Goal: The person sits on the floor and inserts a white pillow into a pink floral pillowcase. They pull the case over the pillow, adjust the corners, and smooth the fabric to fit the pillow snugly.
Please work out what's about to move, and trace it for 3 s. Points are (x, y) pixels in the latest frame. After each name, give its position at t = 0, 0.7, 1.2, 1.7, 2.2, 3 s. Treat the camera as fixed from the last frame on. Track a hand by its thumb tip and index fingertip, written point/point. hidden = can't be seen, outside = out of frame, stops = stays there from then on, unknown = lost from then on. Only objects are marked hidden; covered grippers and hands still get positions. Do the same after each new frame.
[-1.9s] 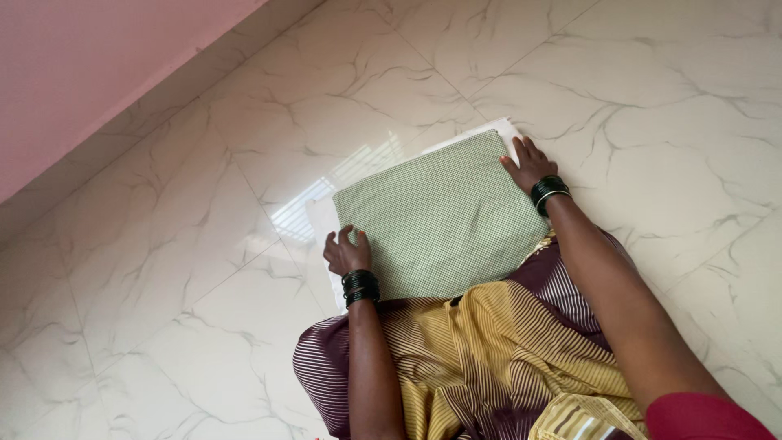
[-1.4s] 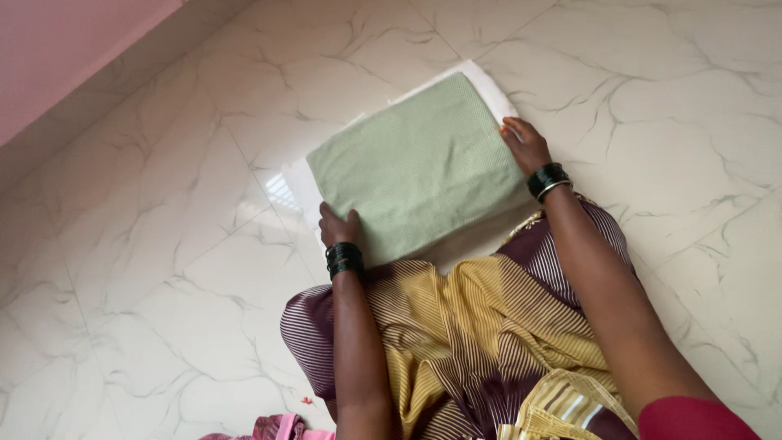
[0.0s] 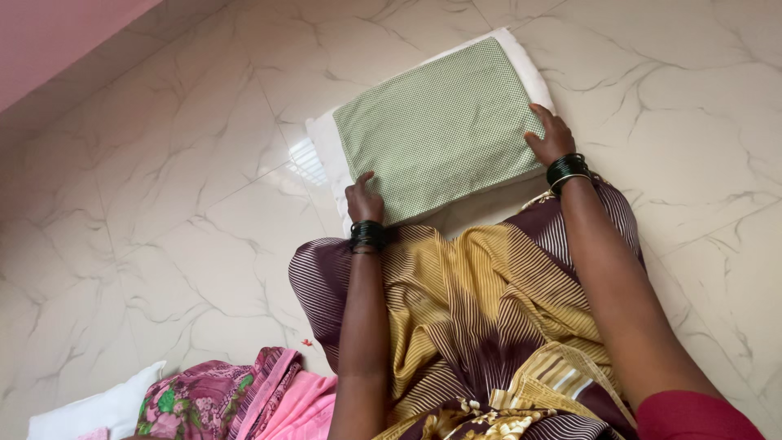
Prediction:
white pillow with green checked cover: (437, 132) (441, 137) (438, 135) (448, 132) (449, 135) (584, 101)
plain white pillow: (98, 413) (98, 413) (98, 413) (98, 413) (98, 413) (223, 268)
pink floral pillowcase: (93, 435) (93, 435) (93, 435) (93, 435) (93, 435) (190, 294)
left hand: (371, 198)/(368, 173) (427, 196)/(404, 162) (428, 194)/(401, 160) (422, 192)/(399, 164) (400, 184)/(385, 166) (272, 229)/(245, 208)
right hand: (526, 135)/(532, 104) (408, 194)/(405, 165) (532, 114)/(554, 111) (535, 124)/(569, 120) (474, 168)/(488, 128) (585, 135)/(571, 103)

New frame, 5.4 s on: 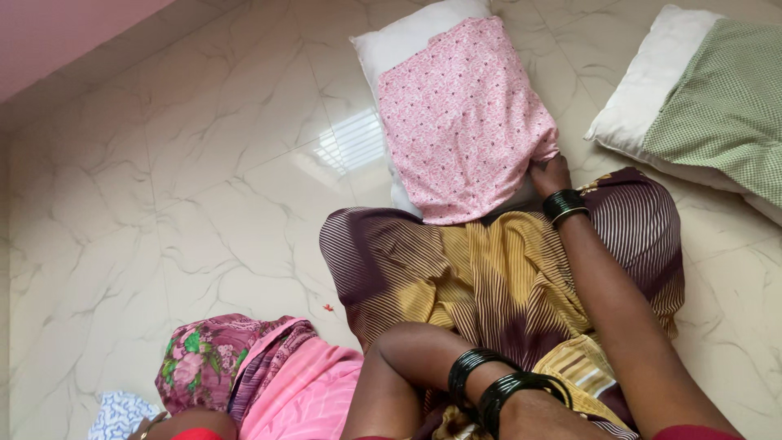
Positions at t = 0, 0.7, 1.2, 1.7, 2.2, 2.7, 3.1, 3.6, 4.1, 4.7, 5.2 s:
plain white pillow: (450, 104) (454, 110) (472, 111) (472, 111) (472, 111) (472, 111) (478, 118) (541, 87) (677, 152) (536, 183) (590, 232)
pink floral pillowcase: (462, 120) (468, 125) (413, 101) (411, 123) (500, 193) (393, 97) (414, 113) (405, 112) (395, 145) (335, 174) (342, 172)
right hand: (526, 158)/(541, 140) (561, 138)/(548, 145) (400, 240)/(383, 228) (451, 195)/(458, 163) (611, 130)/(600, 134) (444, 9)/outside (514, 174)/(538, 146) (607, 56)/(625, 32) (652, 334)/(610, 301) (530, 160)/(550, 131) (599, 180)/(600, 168)

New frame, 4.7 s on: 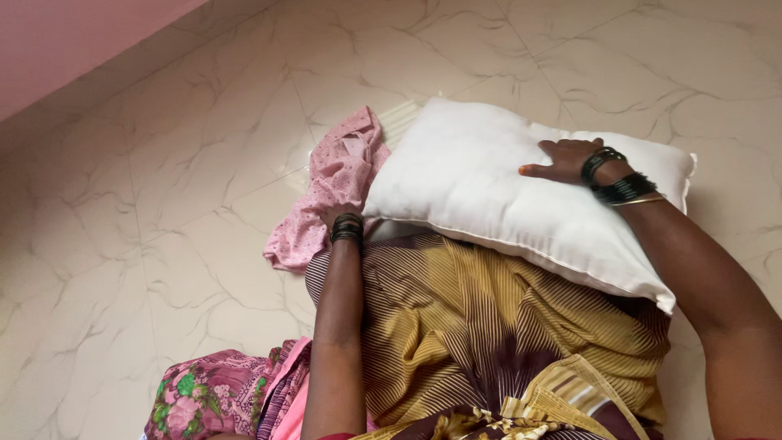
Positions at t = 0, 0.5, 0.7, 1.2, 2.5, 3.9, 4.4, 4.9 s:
plain white pillow: (525, 196) (577, 242) (612, 251) (575, 285) (564, 303) (603, 295) (620, 282) (662, 298)
pink floral pillowcase: (332, 186) (339, 183) (339, 183) (332, 185) (396, 178) (611, 121) (582, 143) (591, 185)
left hand: (354, 206)/(343, 202) (427, 203)/(424, 178) (482, 220)/(487, 192) (390, 187)/(352, 184) (356, 133)/(359, 133) (470, 220)/(458, 190) (458, 235)/(455, 206) (541, 273)/(578, 272)
right hand: (520, 173)/(539, 145) (584, 193)/(586, 181) (587, 119)/(610, 93) (548, 170)/(555, 165) (526, 199)/(514, 194) (553, 168)/(566, 153) (467, 259)/(457, 239) (490, 215)/(489, 198)

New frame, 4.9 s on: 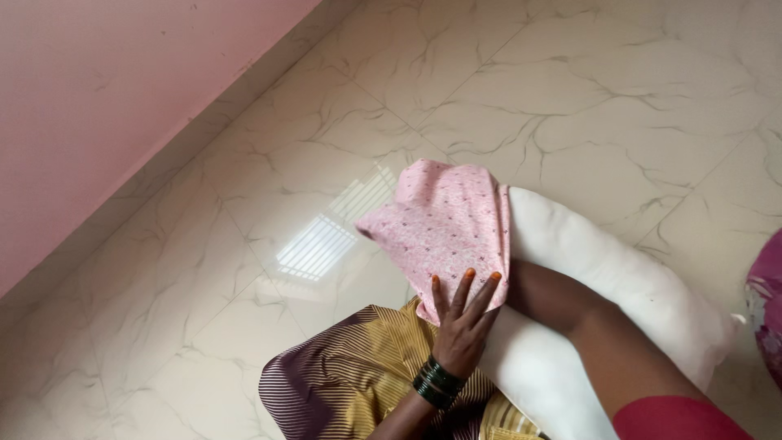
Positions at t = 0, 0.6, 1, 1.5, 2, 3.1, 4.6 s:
plain white pillow: (574, 293) (568, 294) (558, 296) (551, 283) (547, 270) (527, 272) (485, 289)
pink floral pillowcase: (446, 232) (434, 236) (438, 238) (419, 215) (440, 207) (440, 213) (363, 247)
left hand: (472, 311)/(500, 299) (444, 318)/(416, 296) (442, 315)/(419, 296) (432, 284)/(430, 276) (486, 303)/(465, 299) (475, 324)/(474, 307) (457, 275)/(455, 266)
right hand: (413, 276)/(407, 261) (434, 236)/(430, 222) (451, 298)/(443, 282) (416, 229)/(412, 213) (433, 201)/(431, 184) (528, 170)/(533, 158) (438, 297)/(426, 279)

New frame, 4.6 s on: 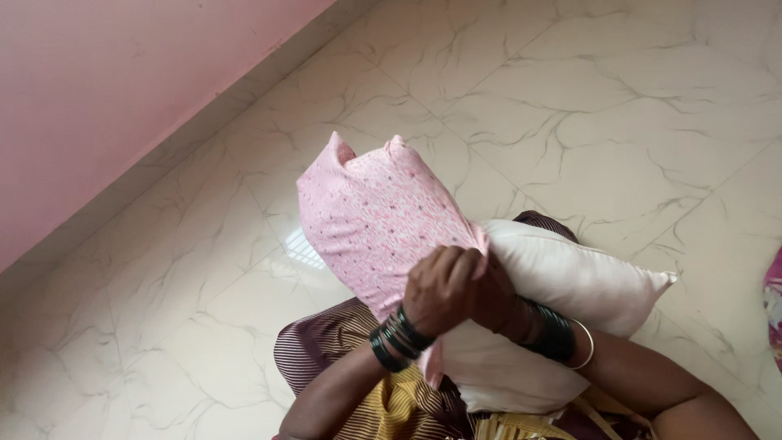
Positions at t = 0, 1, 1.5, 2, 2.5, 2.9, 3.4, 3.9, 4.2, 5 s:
plain white pillow: (501, 281) (509, 257) (509, 232) (490, 198) (504, 192) (499, 195) (466, 196) (459, 192) (454, 194) (382, 244)
pink floral pillowcase: (381, 226) (445, 198) (438, 181) (421, 156) (430, 160) (432, 169) (409, 190) (397, 188) (396, 186) (328, 227)
left hand: (475, 263)/(474, 254) (411, 262)/(420, 258) (402, 268)/(412, 251) (426, 271)/(425, 263) (435, 270)/(427, 255) (433, 268)/(441, 262) (491, 294)/(474, 302) (460, 279)/(453, 274) (464, 280)/(450, 258) (481, 321)/(477, 323)
right hand: (451, 285)/(440, 266) (465, 204)/(471, 174) (450, 361)/(433, 296) (441, 267)/(438, 241) (450, 276)/(449, 241) (451, 272)/(451, 246) (424, 240)/(423, 229) (492, 244)/(496, 232) (527, 200)/(592, 185) (451, 296)/(420, 291)

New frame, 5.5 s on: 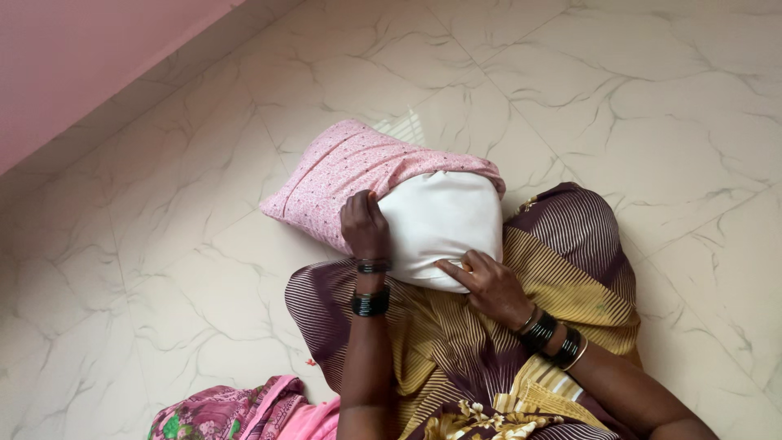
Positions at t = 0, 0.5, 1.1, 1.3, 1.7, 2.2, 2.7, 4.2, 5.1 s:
plain white pillow: (401, 208) (402, 204) (422, 194) (432, 176) (434, 171) (427, 186) (420, 187) (481, 167) (458, 156)
pink floral pillowcase: (342, 181) (350, 175) (422, 194) (432, 176) (434, 173) (427, 186) (420, 187) (477, 167) (458, 156)
left hand: (373, 197)/(370, 195) (388, 195)/(386, 191) (527, 303)/(525, 292) (411, 254)/(410, 262) (371, 253)/(358, 247) (463, 301)/(456, 229) (459, 299)/(437, 213) (394, 210)/(405, 210) (357, 196)/(358, 200)
right hand: (473, 276)/(438, 258) (476, 271)/(448, 255) (445, 291)/(434, 271) (412, 291)/(396, 270) (481, 292)/(481, 272) (499, 255)/(509, 227) (513, 228)/(507, 200) (385, 234)/(399, 239) (469, 192)/(474, 168)

